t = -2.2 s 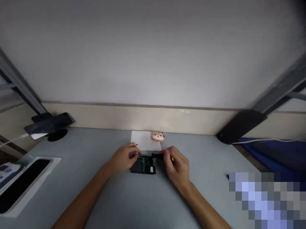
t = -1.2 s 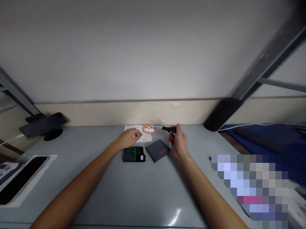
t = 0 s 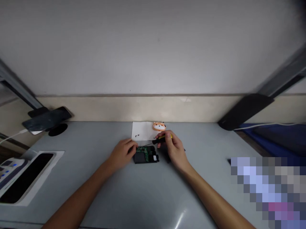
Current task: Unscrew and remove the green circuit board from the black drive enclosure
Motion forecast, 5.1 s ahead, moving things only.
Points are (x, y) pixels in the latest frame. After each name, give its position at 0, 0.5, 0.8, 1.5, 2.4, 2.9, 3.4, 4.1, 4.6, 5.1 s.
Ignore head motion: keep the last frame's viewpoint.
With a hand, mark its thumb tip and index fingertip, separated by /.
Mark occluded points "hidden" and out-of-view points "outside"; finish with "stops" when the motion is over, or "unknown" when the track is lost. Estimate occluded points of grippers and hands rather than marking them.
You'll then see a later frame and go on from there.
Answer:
black and yellow screwdriver: (159, 141) (160, 142) (159, 143) (158, 144) (157, 146) (156, 147) (156, 149) (145, 134) (141, 139) (150, 132)
right hand: (167, 133)/(160, 138) (166, 135)/(160, 139) (165, 136)/(158, 140) (163, 138)/(157, 142) (162, 140)/(156, 143) (158, 143)/(153, 145) (155, 147)/(151, 148) (144, 123)/(145, 121) (142, 133)/(139, 134) (155, 121)/(152, 125)

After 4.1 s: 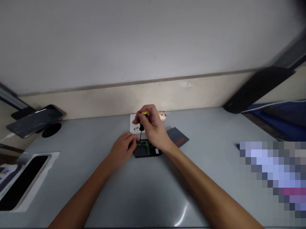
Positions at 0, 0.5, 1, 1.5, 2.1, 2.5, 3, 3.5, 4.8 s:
black and yellow screwdriver: (142, 125) (136, 131) (147, 122) (149, 121) (145, 122) (144, 122) (144, 122) (146, 123) (148, 122)
right hand: (140, 113)/(140, 110) (136, 124)/(134, 125) (152, 109)/(149, 114) (155, 107)/(151, 111) (148, 111)/(146, 114) (148, 112)/(143, 114) (151, 110)/(143, 114) (154, 109)/(144, 120) (156, 110)/(149, 117)

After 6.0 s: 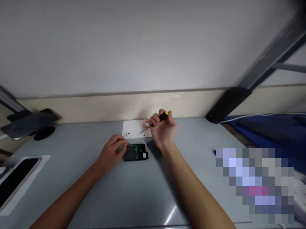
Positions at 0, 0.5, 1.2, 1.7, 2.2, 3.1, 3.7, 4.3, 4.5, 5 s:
black and yellow screwdriver: (159, 119) (167, 124) (168, 123) (165, 125) (166, 126) (162, 125) (165, 125) (171, 124) (174, 122) (168, 137)
dark grey enclosure lid: (155, 149) (155, 149) (155, 149) (155, 149) (155, 149) (155, 149) (155, 149) (155, 149) (155, 149) (160, 154)
left hand: (125, 145)/(128, 145) (145, 135)/(143, 138) (144, 132)/(143, 135) (137, 136)/(139, 134) (137, 134)/(140, 132) (143, 133)/(143, 134) (143, 133)/(143, 134) (141, 134)/(141, 134) (142, 144)/(141, 140) (139, 163)/(141, 146)
right hand: (170, 111)/(162, 116) (176, 118)/(173, 121) (174, 119)/(172, 121) (173, 120)/(170, 121) (176, 121)/(172, 122) (171, 121)/(168, 122) (174, 121)/(171, 122) (180, 119)/(176, 120) (183, 118)/(178, 120) (161, 145)/(161, 140)

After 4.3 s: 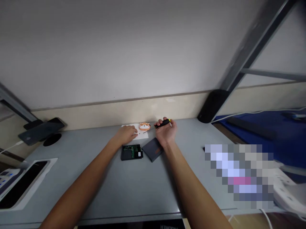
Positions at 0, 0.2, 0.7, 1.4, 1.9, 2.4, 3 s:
black and yellow screwdriver: (163, 123) (164, 122) (157, 134) (156, 140) (157, 143) (155, 147) (155, 146)
green circuit board: (134, 151) (134, 151) (132, 151) (138, 158) (143, 165) stops
left hand: (137, 134)/(138, 135) (137, 143)/(137, 140) (136, 160)/(137, 145) (140, 169)/(141, 147) (146, 175)/(147, 156) (129, 149)/(132, 144) (123, 149)/(129, 147)
right hand: (170, 119)/(166, 120) (172, 118)/(168, 119) (152, 141)/(151, 137) (150, 141)/(151, 139) (151, 144)/(150, 142) (147, 149)/(147, 144) (150, 146)/(148, 144)

